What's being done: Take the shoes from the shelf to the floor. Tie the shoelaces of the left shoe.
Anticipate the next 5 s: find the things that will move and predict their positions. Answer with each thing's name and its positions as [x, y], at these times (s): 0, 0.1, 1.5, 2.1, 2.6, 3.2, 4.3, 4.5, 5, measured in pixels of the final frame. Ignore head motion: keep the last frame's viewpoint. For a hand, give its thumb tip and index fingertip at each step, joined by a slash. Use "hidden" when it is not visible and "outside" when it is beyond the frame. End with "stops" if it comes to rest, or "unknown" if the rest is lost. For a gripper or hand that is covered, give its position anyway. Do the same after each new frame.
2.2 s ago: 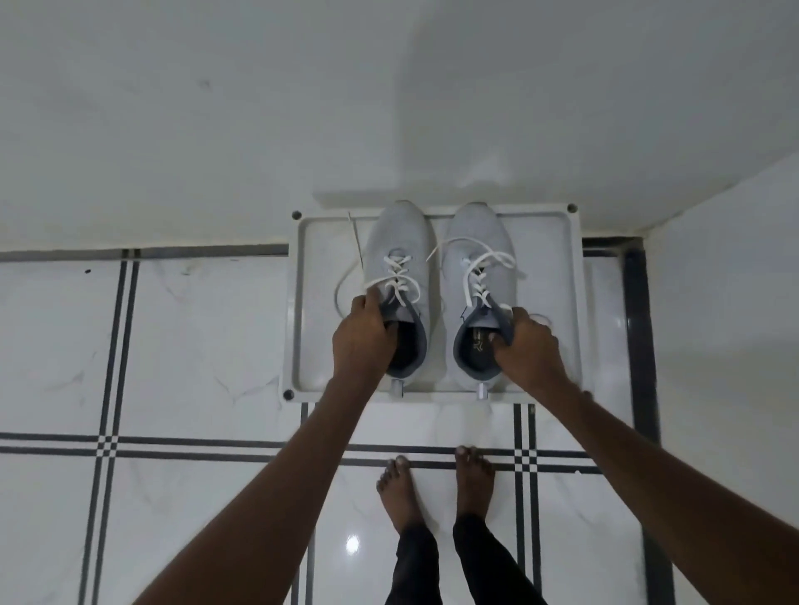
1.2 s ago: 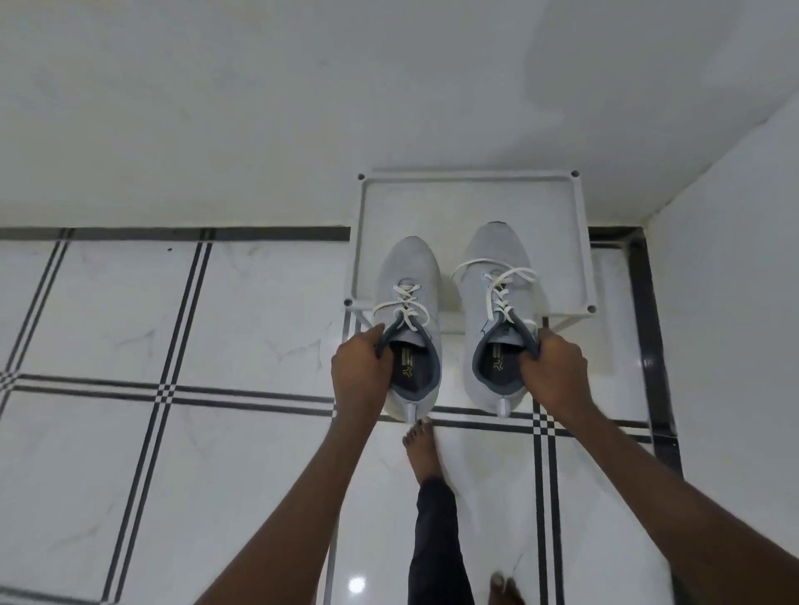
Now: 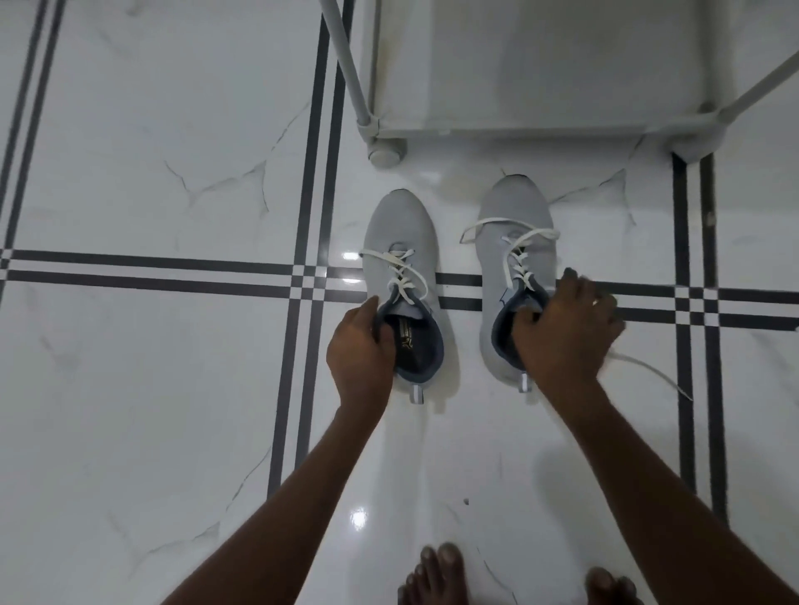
grey sneaker with white laces: [403, 289] [386, 287] [385, 289] [385, 289] [373, 294] [367, 292] stops
grey sneaker with white laces: [517, 277] [576, 276] stops
left hand: [380, 322]/[373, 298] [367, 318]/[358, 295] [359, 302]/[358, 302] [360, 296]/[357, 294] [318, 308]/[324, 311] [333, 304]/[328, 305] [323, 277]/[325, 284] [328, 253]/[319, 243] [368, 260]/[374, 255]
right hand: [537, 310]/[569, 285] [497, 292]/[530, 252] [440, 243]/[438, 218] [447, 245]/[485, 205] [464, 292]/[454, 291] [379, 300]/[381, 275] [380, 256]/[373, 261] [373, 230]/[359, 239] [346, 207]/[340, 204]

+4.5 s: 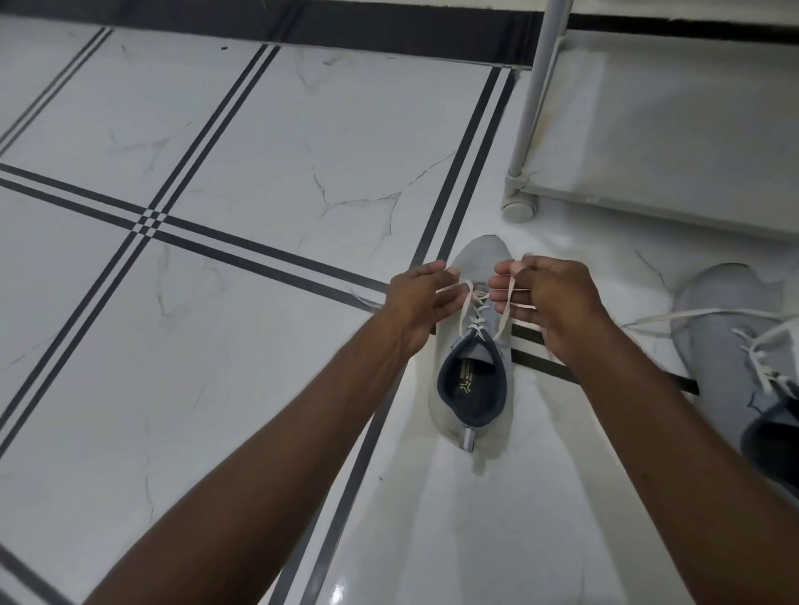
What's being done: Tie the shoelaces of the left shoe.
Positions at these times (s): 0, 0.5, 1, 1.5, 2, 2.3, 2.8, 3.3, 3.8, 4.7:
left hand: [459, 280]/[448, 270] [506, 294]/[509, 292] [475, 288]/[456, 289] [469, 280]/[478, 278] [478, 275]/[478, 269] [416, 303]/[419, 306] [463, 326]/[461, 325] [422, 348]/[419, 351] [454, 305]/[459, 303] [481, 307]/[489, 318]
right hand: [516, 267]/[499, 273] [505, 236]/[497, 232] [500, 295]/[486, 291] [490, 297]/[483, 291] [504, 274]/[496, 283] [587, 279]/[585, 293] [505, 329]/[501, 331] [534, 352]/[523, 352] [499, 323]/[493, 324] [482, 306]/[476, 291]

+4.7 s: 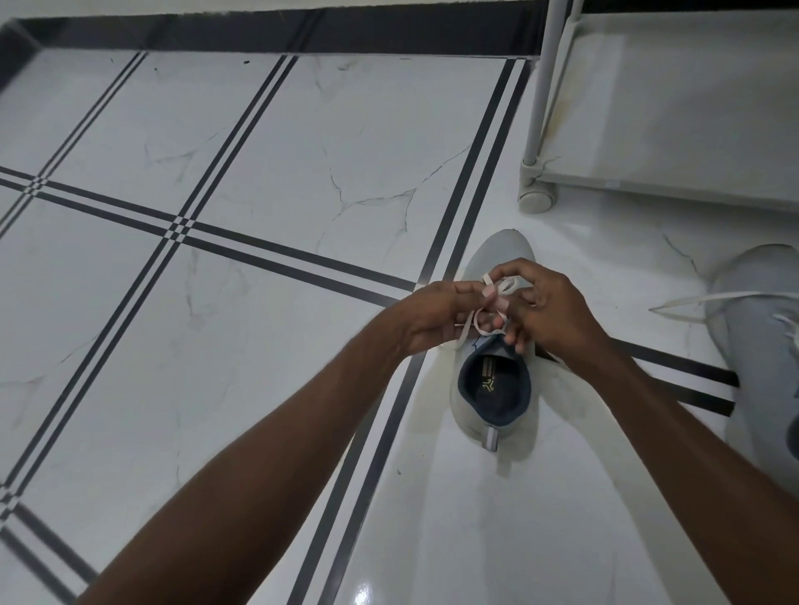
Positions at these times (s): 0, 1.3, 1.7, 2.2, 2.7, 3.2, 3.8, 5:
left hand: [495, 297]/[503, 308] [475, 303]/[467, 307] [447, 322]/[441, 328] [445, 318]/[441, 322] [443, 307]/[448, 307] [434, 327]/[444, 322] [475, 332]/[469, 331] [471, 341]/[450, 370]
right hand: [496, 295]/[490, 281] [516, 317]/[519, 316] [557, 340]/[552, 340] [550, 337]/[546, 343] [546, 320]/[542, 336] [554, 342]/[551, 360] [510, 325]/[515, 328] [558, 355]/[541, 361]

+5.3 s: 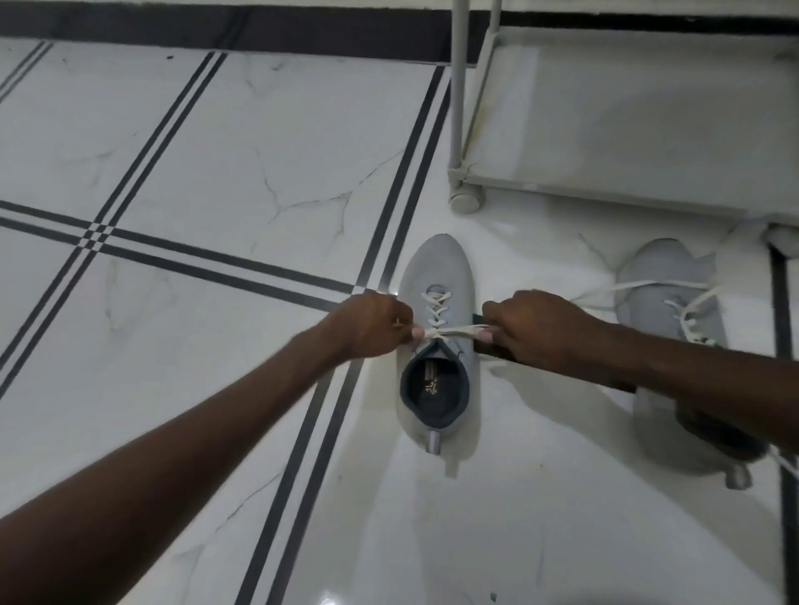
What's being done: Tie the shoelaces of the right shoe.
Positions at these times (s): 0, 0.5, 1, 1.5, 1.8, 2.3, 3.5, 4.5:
grey sneaker with white laces: [684, 349] [684, 349] [609, 328] [599, 332] [599, 332] [608, 337] stops
left hand: [419, 326]/[398, 336] [664, 317]/[643, 314] [607, 355]/[588, 320] [560, 329]/[564, 323] [553, 327]/[556, 326] [566, 290]/[515, 313] [624, 279]/[632, 276] [586, 332]/[572, 327]
right hand: [478, 329]/[494, 322] [757, 351]/[780, 363] [655, 370]/[660, 358] [637, 342]/[638, 344] [659, 349]/[648, 354] [669, 336]/[680, 367] [631, 286]/[613, 278] [625, 345]/[627, 340]

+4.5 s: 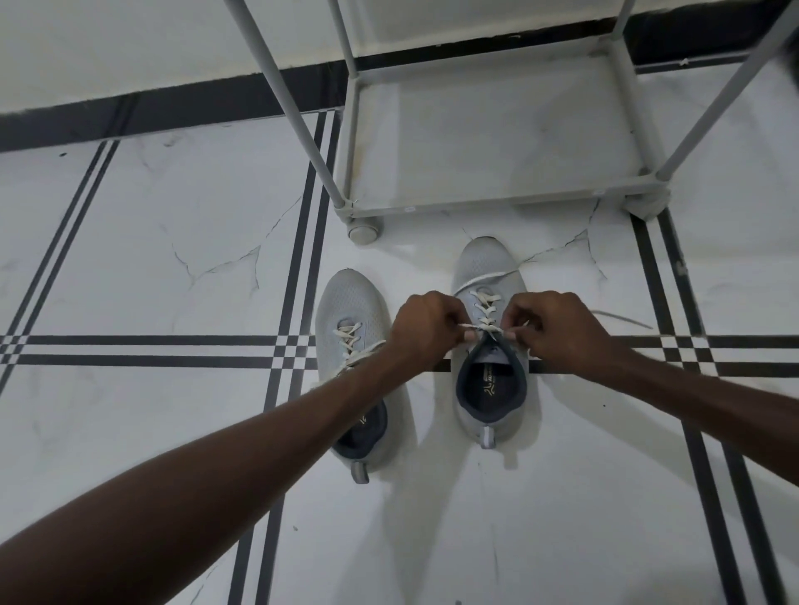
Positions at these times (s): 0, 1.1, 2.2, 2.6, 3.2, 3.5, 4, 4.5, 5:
left hand: [475, 333]/[464, 331] [431, 337]/[428, 345] [482, 304]/[489, 310] [483, 302]/[487, 310] [450, 304]/[451, 306] [416, 332]/[415, 334] [444, 333]/[450, 332] [432, 333]/[436, 335] [425, 355]/[422, 361]
right hand: [510, 335]/[508, 331] [538, 344]/[542, 348] [491, 306]/[483, 286] [504, 317]/[504, 309] [524, 307]/[521, 315] [553, 329]/[548, 337] [511, 322]/[522, 328] [562, 338]/[552, 343] [572, 338]/[554, 341]

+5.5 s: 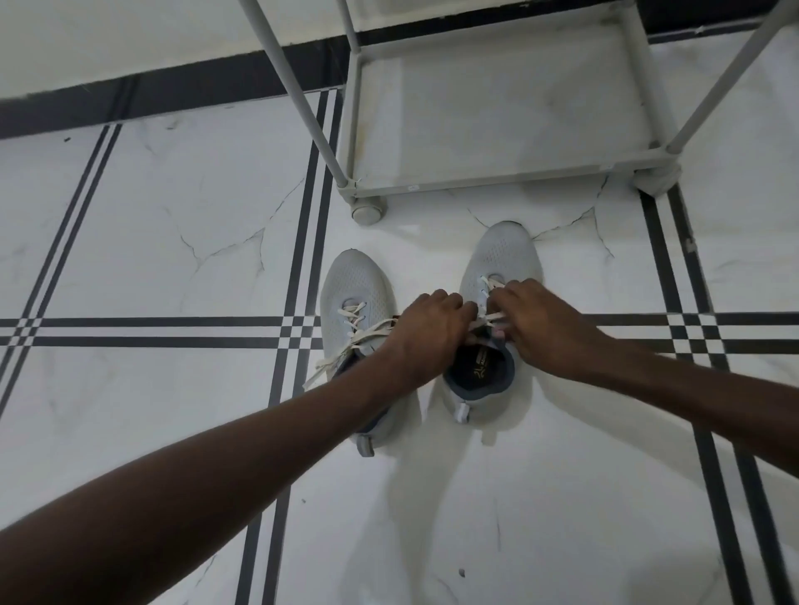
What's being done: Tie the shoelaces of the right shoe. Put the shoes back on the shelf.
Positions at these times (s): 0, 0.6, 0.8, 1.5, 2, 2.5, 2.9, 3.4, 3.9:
grey sneaker with white laces: [358, 343] [358, 343] [358, 343] [359, 343] [365, 334] [78, 194] hidden hidden outside
grey sneaker with white laces: [494, 317] [494, 326] [494, 326] [475, 323] [437, 317] [283, 145] hidden hidden outside
left hand: [468, 334]/[465, 318] [459, 335]/[453, 331] [455, 336]/[452, 333] [358, 402]/[334, 373] [355, 397]/[351, 383] outside/[43, 285] unknown
right hand: [501, 331]/[498, 316] [510, 329]/[519, 330] [503, 328]/[506, 328] [472, 375]/[496, 363] [465, 364]/[475, 354] [377, 219]/[396, 236] unknown

